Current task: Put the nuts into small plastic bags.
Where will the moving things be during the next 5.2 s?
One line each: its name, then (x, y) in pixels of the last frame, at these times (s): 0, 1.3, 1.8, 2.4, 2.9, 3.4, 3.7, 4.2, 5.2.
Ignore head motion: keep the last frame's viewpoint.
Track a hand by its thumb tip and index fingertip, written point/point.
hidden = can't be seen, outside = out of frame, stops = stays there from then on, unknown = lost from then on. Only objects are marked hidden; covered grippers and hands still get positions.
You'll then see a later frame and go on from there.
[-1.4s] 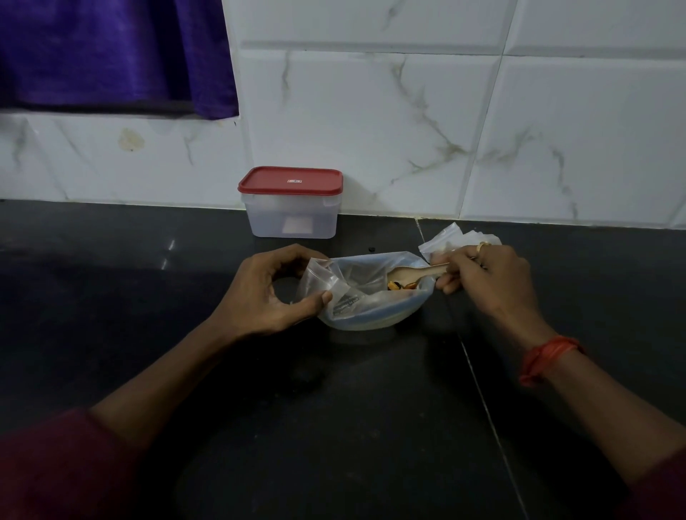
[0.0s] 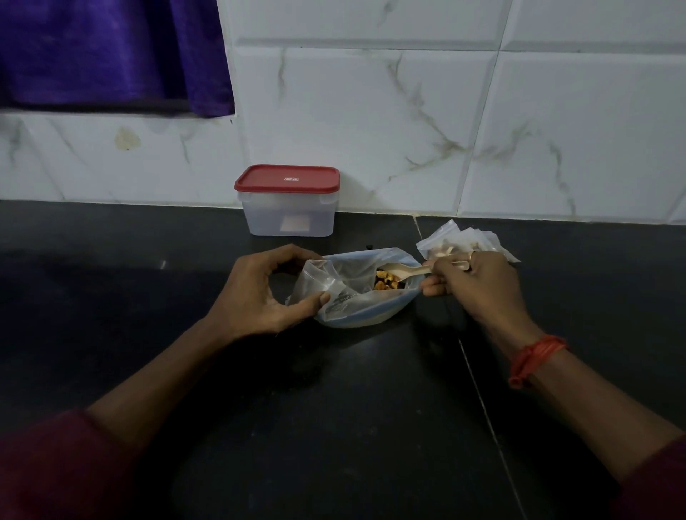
small wooden spoon: (413, 271) (410, 271) (388, 258) (363, 266) (379, 257) (409, 270) (413, 275) (408, 288) (420, 278)
right hand: (437, 264)/(428, 275) (447, 256)/(434, 270) (428, 250)/(408, 251) (383, 268)/(366, 248) (408, 249)/(390, 238) (428, 263)/(411, 254) (434, 260)/(416, 259) (428, 269)/(412, 285) (442, 255)/(431, 265)

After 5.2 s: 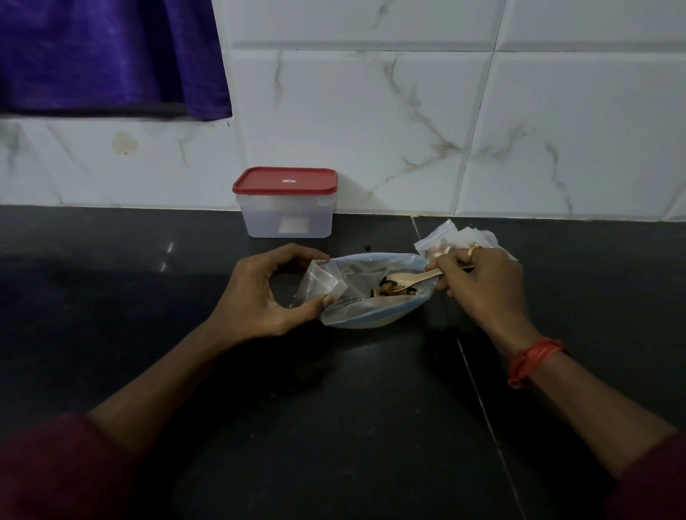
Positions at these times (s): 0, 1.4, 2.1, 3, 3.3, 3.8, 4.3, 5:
small wooden spoon: (418, 278) (364, 270) (369, 271) (420, 268) (419, 267) (407, 271) (395, 295) (413, 271)
right hand: (439, 255)/(429, 264) (385, 273)/(363, 253) (397, 270)/(379, 254) (435, 254)/(422, 253) (428, 257)/(420, 253) (425, 253)/(409, 257) (418, 288)/(399, 290) (435, 252)/(423, 256)

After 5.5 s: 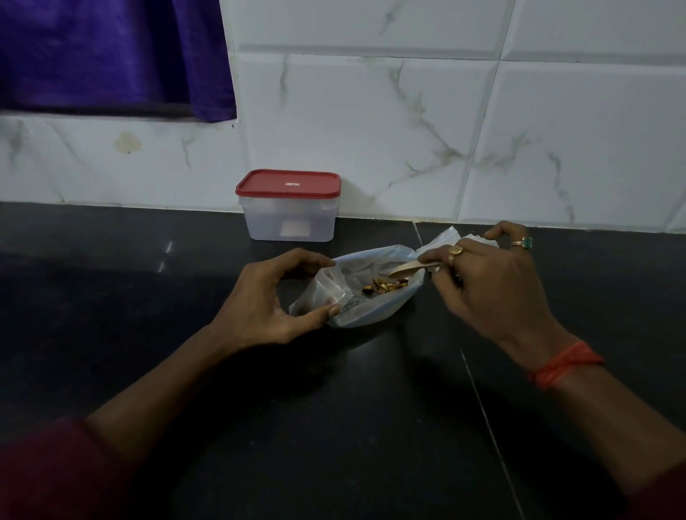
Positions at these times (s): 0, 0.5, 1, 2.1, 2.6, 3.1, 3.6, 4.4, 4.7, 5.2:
small wooden spoon: (418, 266) (418, 274) (413, 282) (409, 286) (404, 292) (407, 280) (380, 277) (377, 269) (389, 263) (407, 271)
right hand: (437, 264)/(427, 258) (429, 268)/(425, 267) (427, 269)/(423, 282) (421, 281)/(413, 277) (415, 281)/(407, 281) (431, 268)/(423, 275) (403, 265)/(392, 267) (402, 263)/(387, 250) (414, 256)/(400, 248) (422, 271)/(427, 279)

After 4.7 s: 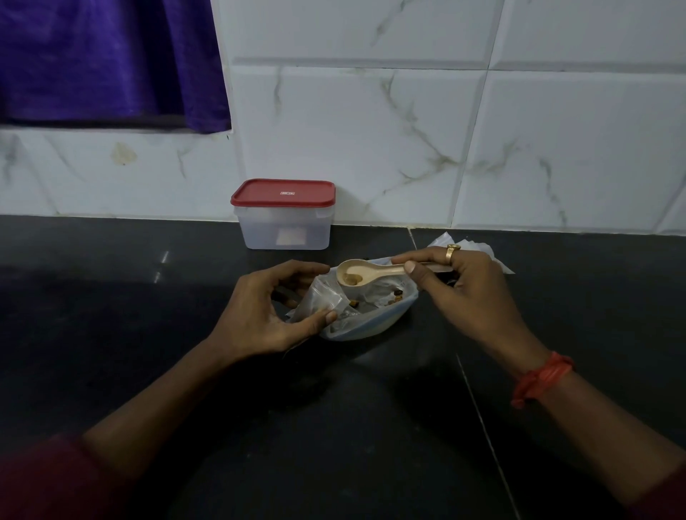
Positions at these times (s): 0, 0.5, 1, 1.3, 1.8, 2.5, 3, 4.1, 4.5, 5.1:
small wooden spoon: (384, 271) (402, 278) (411, 286) (413, 285) (412, 308) (413, 289) (419, 290) (390, 278) (362, 286) (383, 279)
left hand: (332, 313)/(329, 264) (334, 318)/(330, 270) (335, 319)/(333, 272) (335, 321)/(334, 273) (336, 322)/(334, 274) (336, 322)/(333, 275) (335, 321)/(333, 274) (338, 325)/(332, 271) (335, 321)/(331, 269) (336, 320)/(332, 271)
right hand: (408, 263)/(394, 256) (417, 278)/(422, 286) (411, 302)/(417, 301) (417, 285)/(415, 275) (394, 298)/(402, 299) (420, 286)/(408, 278) (434, 278)/(421, 279) (411, 265)/(398, 264) (391, 290)/(373, 274) (403, 274)/(390, 262)

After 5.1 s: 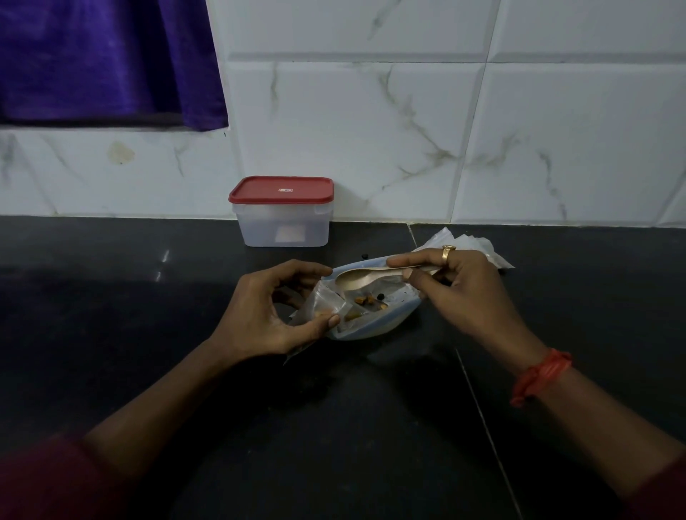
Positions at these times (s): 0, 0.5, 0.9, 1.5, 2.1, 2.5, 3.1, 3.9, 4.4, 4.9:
small wooden spoon: (382, 274) (408, 274) (411, 283) (404, 282) (401, 287) (412, 295) (394, 307) (390, 283) (360, 287) (367, 272)
right hand: (402, 270)/(389, 257) (429, 262)/(413, 257) (427, 274)/(407, 268) (420, 268)/(409, 265) (425, 271)/(405, 273) (429, 266)/(411, 280) (416, 285)/(398, 295) (424, 261)/(400, 273) (373, 290)/(357, 273) (399, 268)/(384, 254)

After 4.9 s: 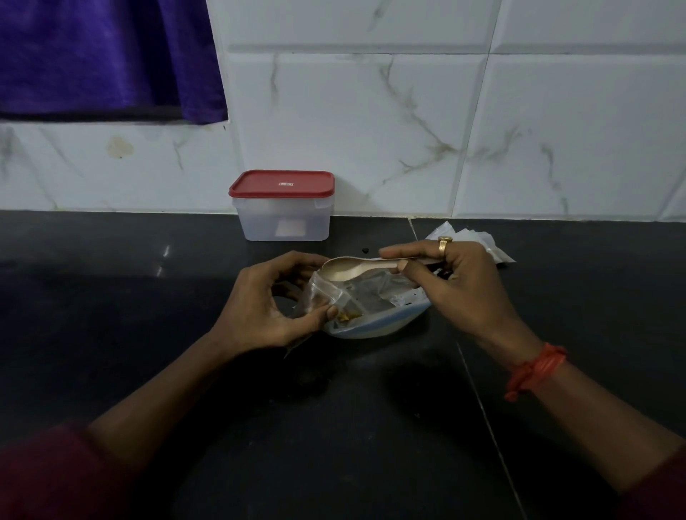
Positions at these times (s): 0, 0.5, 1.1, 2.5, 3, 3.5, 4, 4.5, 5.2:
small wooden spoon: (369, 265) (378, 292) (368, 307) (382, 293) (368, 310) (390, 289) (367, 279) (398, 259) (428, 287)
right hand: (400, 261)/(385, 247) (394, 280)/(380, 278) (389, 286)/(366, 294) (402, 275)/(378, 276) (384, 287)/(364, 299) (418, 265)/(397, 276) (387, 282)/(369, 267) (430, 251)/(410, 243) (439, 249)/(435, 267)

